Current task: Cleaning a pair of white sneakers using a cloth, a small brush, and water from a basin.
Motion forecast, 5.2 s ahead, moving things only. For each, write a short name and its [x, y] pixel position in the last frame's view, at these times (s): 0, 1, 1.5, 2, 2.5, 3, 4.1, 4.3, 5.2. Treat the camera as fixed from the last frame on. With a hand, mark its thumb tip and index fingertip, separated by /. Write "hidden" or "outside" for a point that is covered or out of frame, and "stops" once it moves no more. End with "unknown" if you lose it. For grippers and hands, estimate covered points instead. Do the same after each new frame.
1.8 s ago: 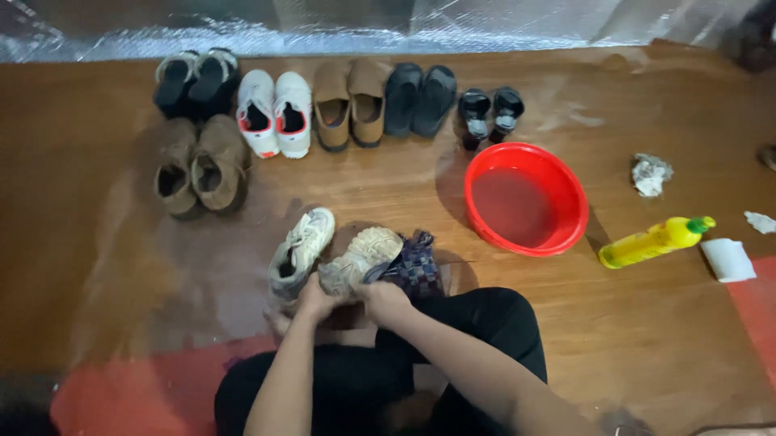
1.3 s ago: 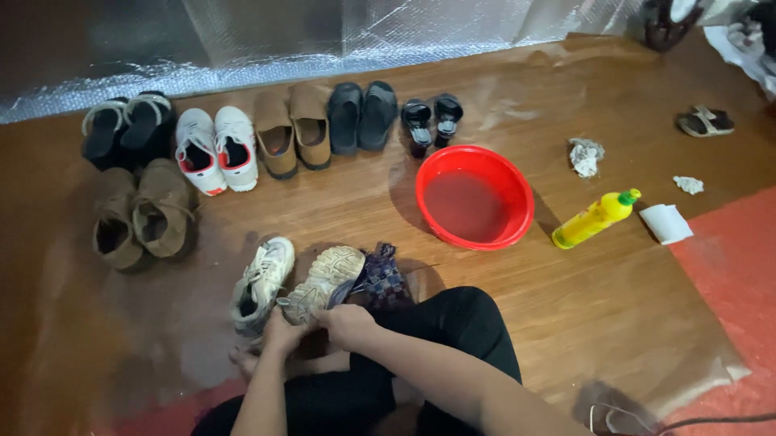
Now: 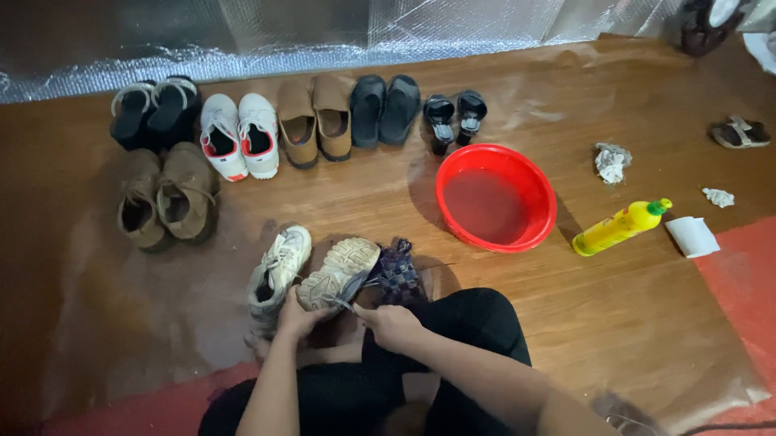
small toothbrush: [347, 305] [384, 262] [368, 275] [362, 276] [386, 259] [380, 261] [373, 266] [381, 258] [370, 270]
left hand: [335, 307]/[301, 284] [320, 301]/[300, 285] [320, 292]/[290, 277] [329, 303]/[298, 281] [333, 316]/[301, 286] [336, 316]/[305, 287] [340, 318]/[308, 290] [340, 319]/[308, 292] [340, 308]/[302, 283]
right hand: [365, 323]/[355, 312] [394, 280]/[384, 264] [381, 290]/[369, 279] [378, 290]/[364, 277] [393, 276]/[385, 262] [390, 279]/[377, 262] [381, 278]/[371, 268] [388, 275]/[376, 259] [382, 289]/[373, 272]

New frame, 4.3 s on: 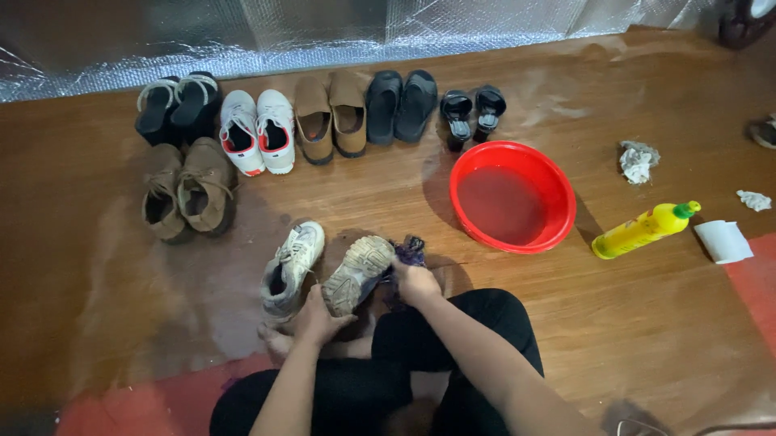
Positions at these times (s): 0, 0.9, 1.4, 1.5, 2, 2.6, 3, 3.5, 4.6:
small toothbrush: [395, 259] [383, 271] [395, 263] [394, 269] [401, 264] [397, 263] [397, 253] [401, 251] [389, 254]
right hand: [402, 277]/[390, 259] [395, 290]/[386, 273] [403, 290]/[397, 262] [410, 298]/[398, 268] [415, 289]/[405, 266] [414, 290]/[401, 265] [406, 275]/[395, 254] [408, 275]/[403, 253] [394, 272]/[390, 254]

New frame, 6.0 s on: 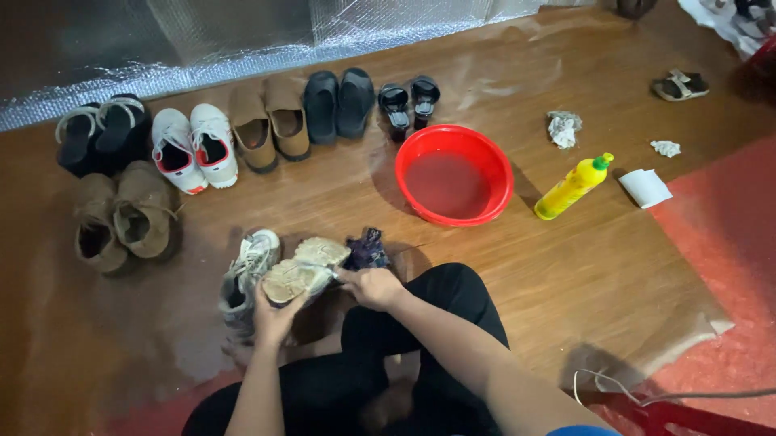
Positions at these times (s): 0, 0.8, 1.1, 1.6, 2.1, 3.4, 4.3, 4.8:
small toothbrush: [331, 272] [341, 268] [344, 263] [354, 261] [358, 259] [334, 262] [334, 263] [443, 186]
left hand: [311, 290]/[269, 273] [311, 304]/[286, 272] [314, 304]/[284, 272] [299, 308]/[285, 273] [317, 305]/[288, 278] [314, 293]/[306, 300] [308, 289]/[303, 294] [302, 300]/[293, 268]
right hand: [345, 286]/[338, 272] [350, 279]/[342, 267] [350, 272]/[345, 260] [362, 274]/[362, 277] [366, 271]/[363, 268] [346, 278]/[340, 264] [347, 277]/[339, 262] [450, 201]/[450, 200]

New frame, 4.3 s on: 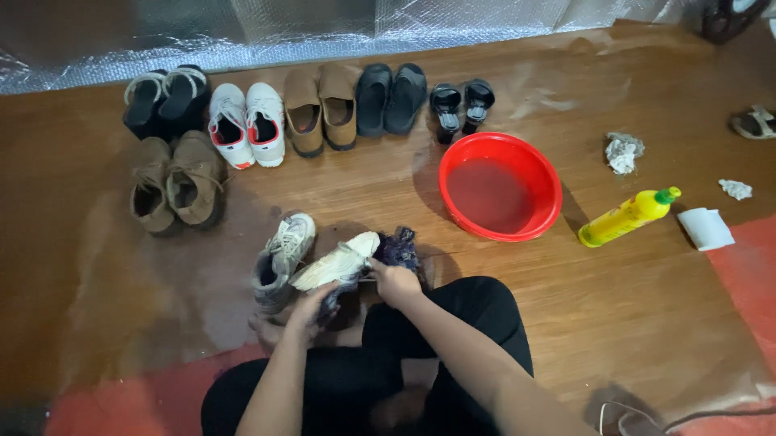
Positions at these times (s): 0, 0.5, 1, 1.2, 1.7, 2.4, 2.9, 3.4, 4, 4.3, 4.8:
small toothbrush: [365, 259] [486, 197] [466, 203] [470, 192] [463, 215] [459, 219] [462, 206] [460, 207] [388, 260] [376, 267] [387, 256]
left hand: [337, 281]/[330, 285] [331, 292]/[327, 259] [335, 301]/[334, 262] [326, 306]/[330, 270] [334, 310]/[321, 277] [347, 299]/[324, 276] [360, 309]/[323, 279] [364, 316]/[320, 271] [347, 312]/[319, 277] stops
right hand: [376, 275]/[370, 259] [492, 213]/[491, 212] [478, 218]/[482, 222] [470, 215]/[471, 211] [452, 229]/[450, 234] [452, 229]/[451, 247] [456, 223]/[457, 227] [454, 226]/[457, 229] [402, 271]/[405, 270] stops

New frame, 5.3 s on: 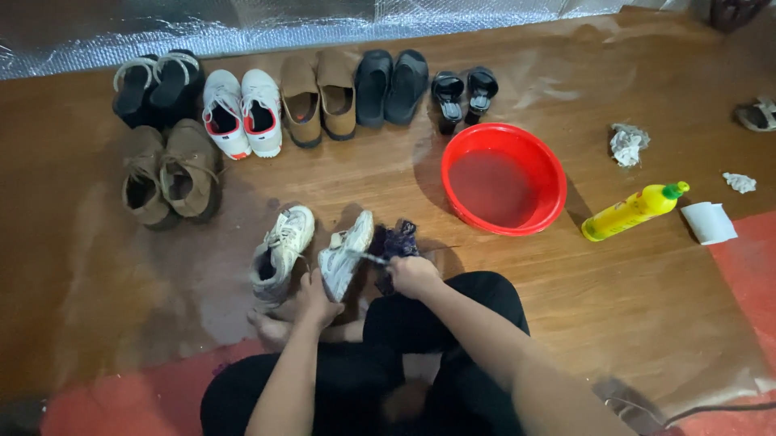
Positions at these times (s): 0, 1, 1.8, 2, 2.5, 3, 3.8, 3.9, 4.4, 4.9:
small toothbrush: [375, 259] [384, 251] [393, 249] [392, 252] [400, 239] [400, 239] [391, 247] [396, 239] [389, 246] [375, 264]
left hand: [339, 307]/[317, 273] [322, 304]/[306, 273] [324, 302]/[313, 273] [322, 301]/[313, 274] [323, 301]/[314, 272] [322, 303]/[312, 270] [329, 306]/[313, 271] [331, 308]/[313, 271] [340, 305]/[314, 271] [343, 324]/[320, 269]
right hand: [394, 271]/[399, 273] [397, 263]/[406, 268] [402, 259]/[406, 267] [399, 261]/[407, 268] [409, 248]/[418, 257] [408, 249]/[420, 259] [399, 256]/[411, 265] [401, 248]/[413, 260] [404, 262]/[408, 265] [385, 275]/[397, 282]

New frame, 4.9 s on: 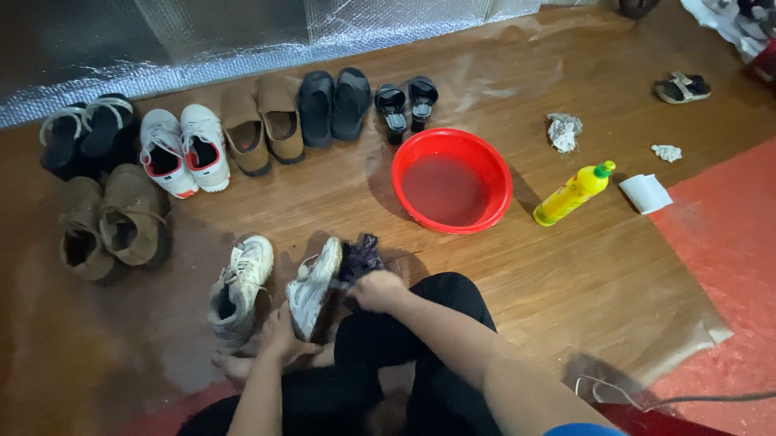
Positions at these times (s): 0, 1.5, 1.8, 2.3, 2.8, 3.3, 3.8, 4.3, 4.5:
white sneaker: [313, 287] [304, 280] [303, 280] [308, 267] [303, 271] stops
small toothbrush: [341, 286] [340, 275] [337, 305] [340, 303] [335, 290] [338, 278] [337, 272] [340, 286] [334, 270]
left hand: [318, 353]/[287, 299] [311, 336]/[287, 312] [310, 334]/[286, 315] [336, 318]/[291, 296] [328, 320]/[288, 309] [325, 323]/[291, 308] stops
right hand: [352, 295]/[366, 300] [355, 282]/[363, 283] [349, 308]/[353, 304] [350, 303]/[359, 306] [347, 296]/[360, 301] [350, 286]/[361, 292] [349, 279]/[361, 285] [350, 295]/[364, 297] [348, 279]/[358, 281]

